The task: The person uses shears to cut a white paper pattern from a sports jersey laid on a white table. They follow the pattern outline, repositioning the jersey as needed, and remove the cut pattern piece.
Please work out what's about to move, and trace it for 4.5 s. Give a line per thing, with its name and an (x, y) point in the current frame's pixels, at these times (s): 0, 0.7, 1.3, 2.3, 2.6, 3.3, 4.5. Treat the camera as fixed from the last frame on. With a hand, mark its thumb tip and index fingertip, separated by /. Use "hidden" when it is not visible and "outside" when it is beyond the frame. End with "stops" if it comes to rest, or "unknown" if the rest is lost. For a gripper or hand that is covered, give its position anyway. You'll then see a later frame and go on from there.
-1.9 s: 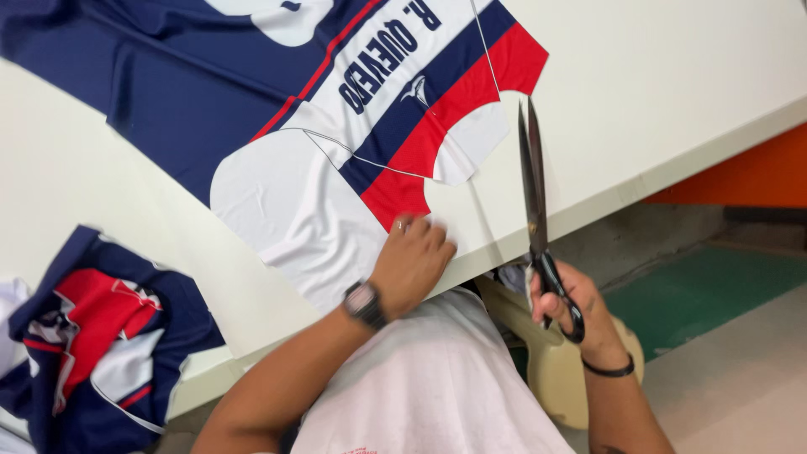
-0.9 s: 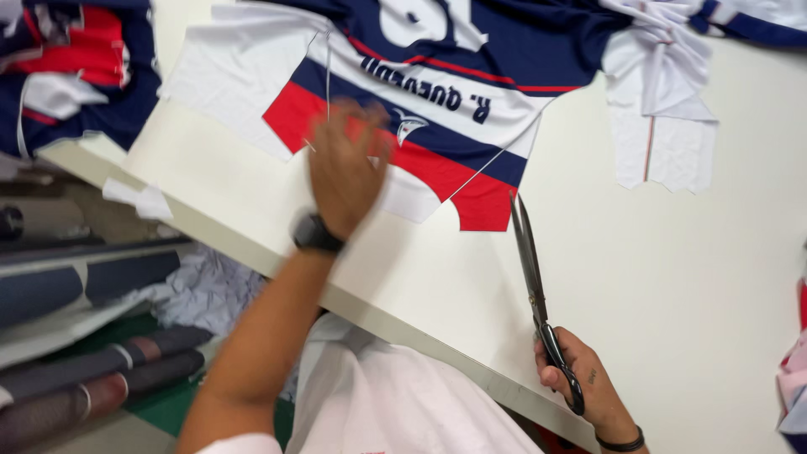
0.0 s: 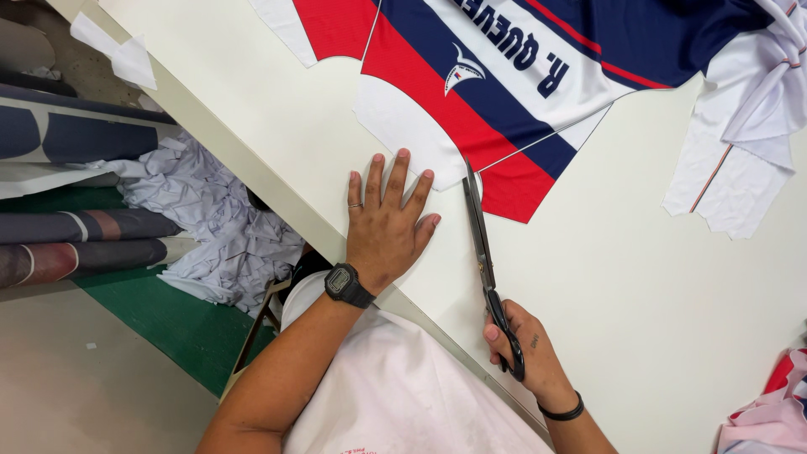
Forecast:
black-handled tailor's shears: (487, 274) (505, 276) (496, 242) (513, 232) (503, 227) (507, 214) (494, 182)
right hand: (483, 322)/(488, 330) (498, 316)/(516, 326) (504, 292)/(517, 299) (523, 278)/(545, 284) (520, 270)/(537, 276) (518, 260)/(541, 264) (512, 225)/(530, 227)

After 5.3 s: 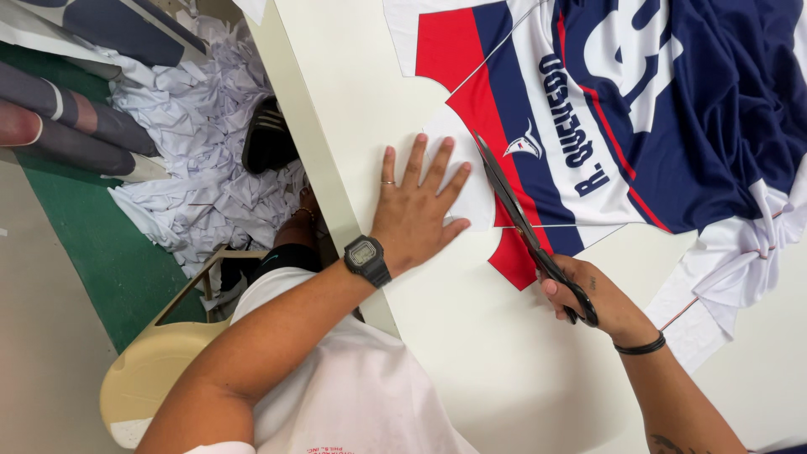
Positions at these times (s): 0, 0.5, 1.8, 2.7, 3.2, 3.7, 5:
black-handled tailor's shears: (527, 232) (519, 210) (544, 181) (556, 163) (521, 218) (456, 255) (414, 199)
white curved neckline scrap: (462, 161) (462, 161) (466, 157) (469, 166) (244, 175) hidden hidden
left hand: (466, 226)/(467, 169) (464, 221)/(463, 164) (466, 222)/(466, 163) (469, 224)/(469, 166) (243, 201)/(236, 183) (310, 83)/(324, 46) (347, 130)/(357, 79)
right hand: (538, 283)/(550, 291) (532, 258)/(547, 269) (562, 229)/(571, 231) (580, 212)/(594, 209) (523, 291)/(559, 266) (423, 302)/(480, 287) (402, 248)/(422, 265)

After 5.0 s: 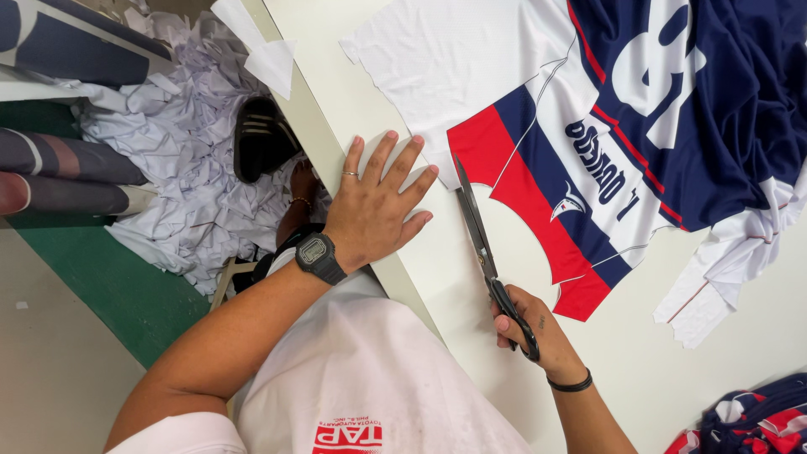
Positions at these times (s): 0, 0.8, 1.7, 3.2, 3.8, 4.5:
black-handled tailor's shears: (487, 262) (480, 263) (472, 242) (455, 208) (434, 163) (394, 79)
left hand: (427, 215)/(434, 170) (428, 214)/(432, 168) (426, 213)/(430, 168) (421, 206)/(422, 159) (406, 202)/(408, 152) (379, 190)/(385, 140)
right hand: (493, 318)/(498, 317) (481, 312)/(488, 319) (473, 298)/(476, 298) (448, 252)/(464, 272) (429, 201)/(445, 230) (391, 88)/(398, 142)

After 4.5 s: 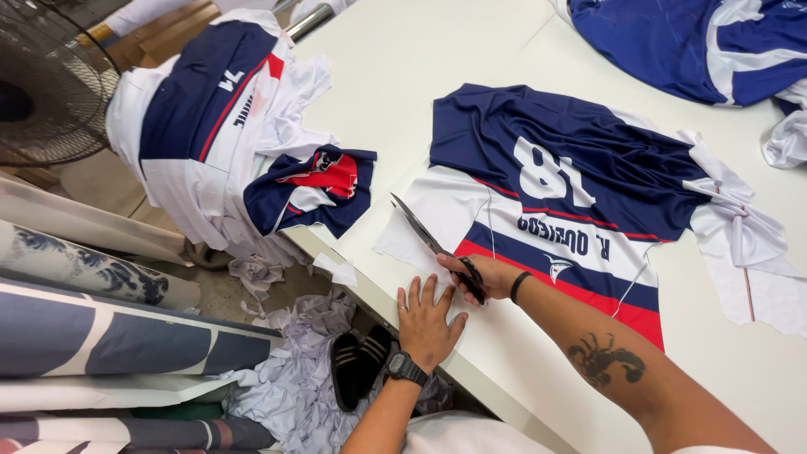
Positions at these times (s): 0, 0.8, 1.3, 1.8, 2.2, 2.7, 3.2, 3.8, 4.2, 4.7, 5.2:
black-handled tailor's shears: (440, 252) (527, 271) (606, 413) (620, 332) (629, 305) (569, 433) (555, 409) (559, 403) (557, 400) (560, 388) (561, 381)
navy, red and white number 18 jersey panel: (555, 187) (555, 187) (555, 187) (609, 223) (604, 220) (593, 220) stops
small white fabric strip: (403, 246) (326, 368) hidden hidden hidden hidden hidden hidden hidden hidden hidden
left hand: (464, 317)/(451, 286) (332, 383)/(309, 366) (471, 354)/(483, 321) (588, 224)/(584, 186) (597, 205)/(592, 170) (507, 282)/(516, 250) (505, 284)/(508, 255) stops
right hand: (441, 256)/(459, 283) (529, 315)/(558, 284) outside/(604, 446) (591, 357)/(638, 366) (600, 332)/(650, 336) outside (554, 441)/outside (558, 429)/outside (555, 429)/outside (560, 419)/(551, 447) (560, 408)/(551, 437)

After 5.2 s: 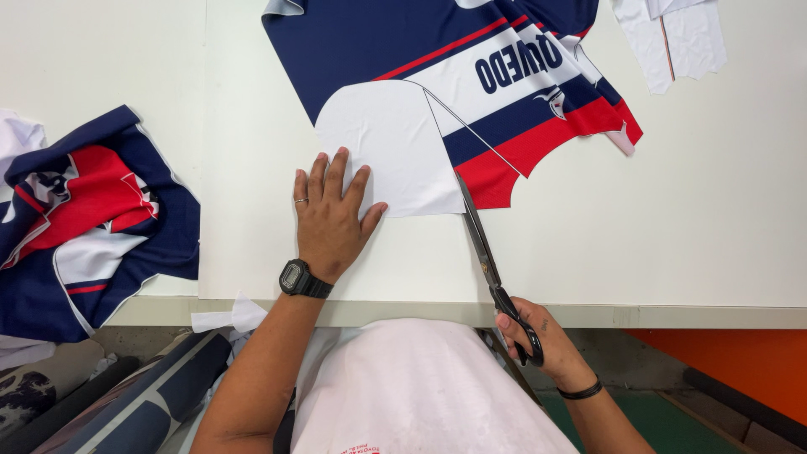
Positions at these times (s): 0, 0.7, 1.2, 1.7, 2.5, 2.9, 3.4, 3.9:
black-handled tailor's shears: (489, 271) (483, 248) (479, 250) (472, 227) (466, 215) (466, 215) (466, 199) (466, 195)
right hand: (495, 313)/(500, 327) (492, 291)/(494, 307) (484, 291)/(492, 308) (482, 263)/(485, 283) (480, 250)/(481, 273) (470, 255)/(481, 275) (477, 232)/(485, 257) (481, 228)/(487, 253)

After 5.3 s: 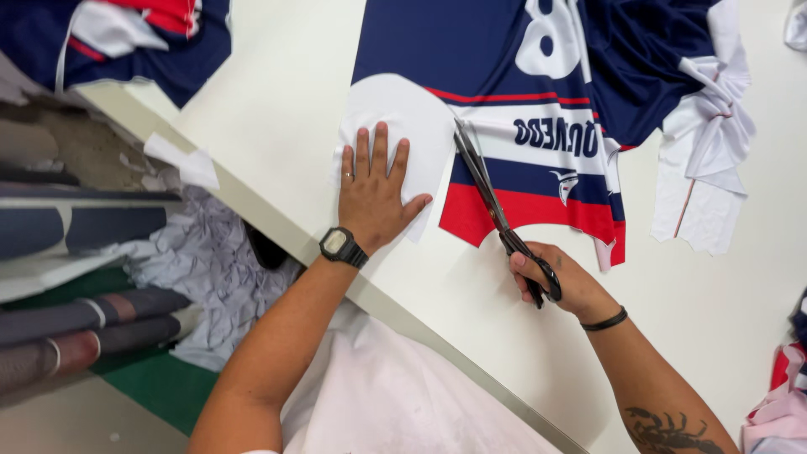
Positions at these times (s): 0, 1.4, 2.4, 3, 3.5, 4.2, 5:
black-handled tailor's shears: (499, 221) (532, 187) (524, 157) (524, 147) (525, 149) (531, 144) (524, 130)
left hand: (427, 195)/(402, 137) (441, 207)/(411, 148) stops
right hand: (510, 252)/(521, 276) (549, 232)/(569, 240) (553, 185)/(565, 197) (557, 177)/(568, 187) (555, 177)/(570, 187) (558, 167)/(572, 177) (545, 154)/(573, 158)

